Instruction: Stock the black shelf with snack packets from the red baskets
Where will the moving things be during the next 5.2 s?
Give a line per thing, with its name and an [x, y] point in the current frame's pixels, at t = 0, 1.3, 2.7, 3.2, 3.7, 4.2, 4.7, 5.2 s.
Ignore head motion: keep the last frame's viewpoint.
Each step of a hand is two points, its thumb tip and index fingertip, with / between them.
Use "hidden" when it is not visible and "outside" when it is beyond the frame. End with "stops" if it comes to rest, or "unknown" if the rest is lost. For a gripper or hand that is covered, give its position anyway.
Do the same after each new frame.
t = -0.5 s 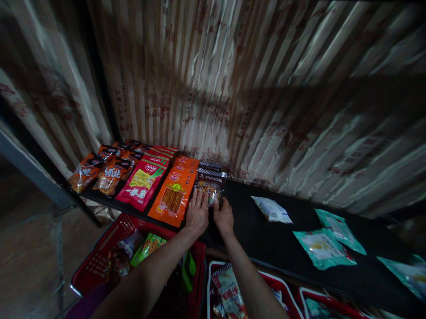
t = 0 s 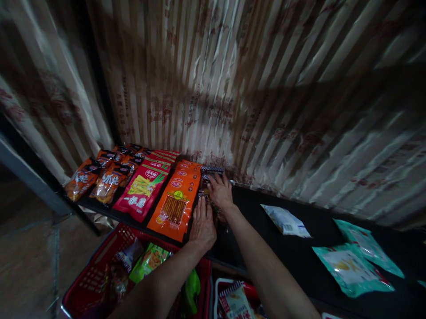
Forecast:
brown potato slice packet: [213, 197] [212, 207] stops
brown potato slice packet: hidden hidden [163, 286] outside outside outside outside outside
left hand: [211, 221]/[209, 205] [211, 229]/[214, 216] [152, 276]/[157, 272] [166, 289]/[168, 287] unknown
right hand: [211, 184]/[210, 178] [223, 245]/[225, 231] [174, 278]/[173, 288] outside outside/[221, 311] [228, 292]/[236, 293] [226, 288]/[227, 291] outside

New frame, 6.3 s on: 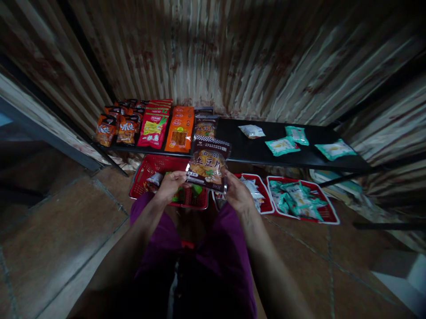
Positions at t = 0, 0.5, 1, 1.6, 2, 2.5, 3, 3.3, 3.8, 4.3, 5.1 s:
brown potato slice packet: [208, 164] [206, 168] [202, 181] [203, 193] [210, 176] [207, 164] [197, 177] [202, 186] [202, 187] [207, 183] [208, 187]
left hand: [190, 177]/[188, 176] [187, 178]/[186, 177] [179, 156]/[181, 155] [207, 157]/[205, 161] [197, 142]/[198, 145] [207, 168]/[204, 160] [190, 175]/[198, 170] [191, 180]/[200, 175] [191, 164]/[192, 167] [195, 169]/[196, 168] [196, 177]/[194, 180]
right hand: [226, 173]/[225, 171] [221, 173]/[223, 171] [219, 179]/[221, 176] [217, 184]/[216, 181] [224, 177]/[225, 175] [210, 170]/[208, 167] [217, 169]/[219, 162] [220, 161]/[216, 162] [219, 166]/[218, 166] [223, 165]/[223, 165] unknown

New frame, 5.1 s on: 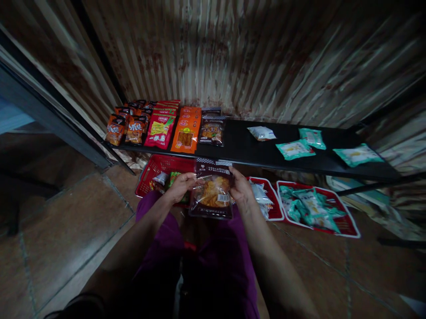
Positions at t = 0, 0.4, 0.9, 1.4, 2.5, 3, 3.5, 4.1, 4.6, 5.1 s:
brown potato slice packet: [212, 189] [210, 184] [209, 179] [215, 171] [214, 166] [213, 164] [218, 165] [217, 178] [218, 136] [214, 133]
left hand: [200, 178]/[199, 181] [198, 174]/[195, 177] [197, 171]/[193, 172] [196, 174]/[197, 175] [203, 186]/[202, 182] [204, 186]/[205, 182] [213, 200]/[222, 189] [204, 184]/[205, 184] [205, 145]/[205, 142] [205, 142]/[203, 133]

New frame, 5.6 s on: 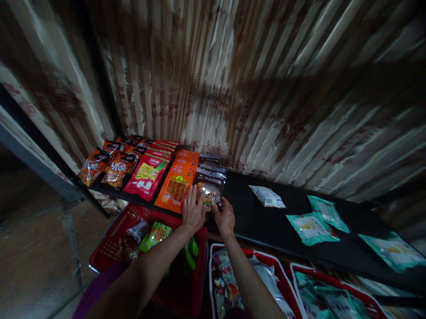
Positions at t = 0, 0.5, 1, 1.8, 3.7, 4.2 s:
left hand: [203, 205]/[204, 191] [205, 207]/[204, 190] [206, 207]/[203, 192] [208, 208]/[205, 192] [174, 311]/[180, 302] [192, 302]/[200, 300]
right hand: [214, 202]/[222, 198] [204, 182]/[206, 174] [197, 173]/[201, 169] [226, 195]/[232, 188] unknown

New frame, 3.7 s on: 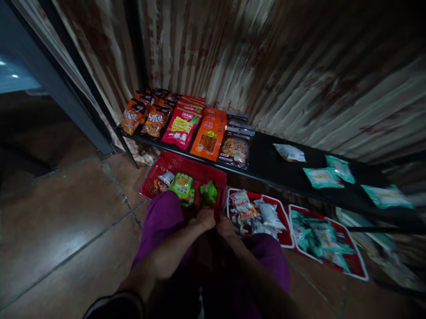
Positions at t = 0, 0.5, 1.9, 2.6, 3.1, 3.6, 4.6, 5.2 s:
white and orange snack packet with red lettering: [244, 206] [244, 206] [244, 206] [244, 206] [244, 206] [272, 211] [273, 181] [275, 173]
silvery snack packet with striped edges: [166, 179] [166, 179] [166, 179] [202, 186] [237, 193] [256, 204] stops
left hand: [211, 219]/[213, 216] [222, 217]/[226, 217] unknown

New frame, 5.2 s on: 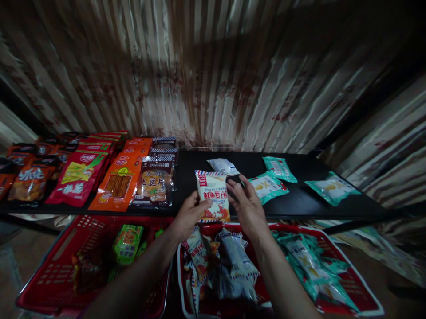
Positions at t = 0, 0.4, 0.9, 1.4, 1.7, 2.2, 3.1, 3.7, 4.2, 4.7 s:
white and orange snack packet with red lettering: [213, 196] [203, 180] [202, 188] [206, 184] [206, 186] [216, 191] [226, 211] [229, 217] [216, 186] [210, 186]
left hand: [214, 200]/[212, 193] [203, 187]/[198, 183] [200, 185]/[197, 184] [203, 189]/[200, 182] [208, 194]/[202, 180] [213, 206]/[210, 190] [217, 224]/[222, 201] [221, 225]/[226, 212] [209, 197]/[209, 189] [205, 191]/[206, 185]
right hand: [237, 184]/[240, 175] [217, 201]/[220, 200] [209, 204]/[213, 201] [211, 206]/[212, 200] [216, 202]/[214, 197] [237, 192]/[234, 187] [240, 193]/[239, 192] [246, 190]/[247, 191] [234, 198]/[235, 190] [225, 203]/[225, 195]

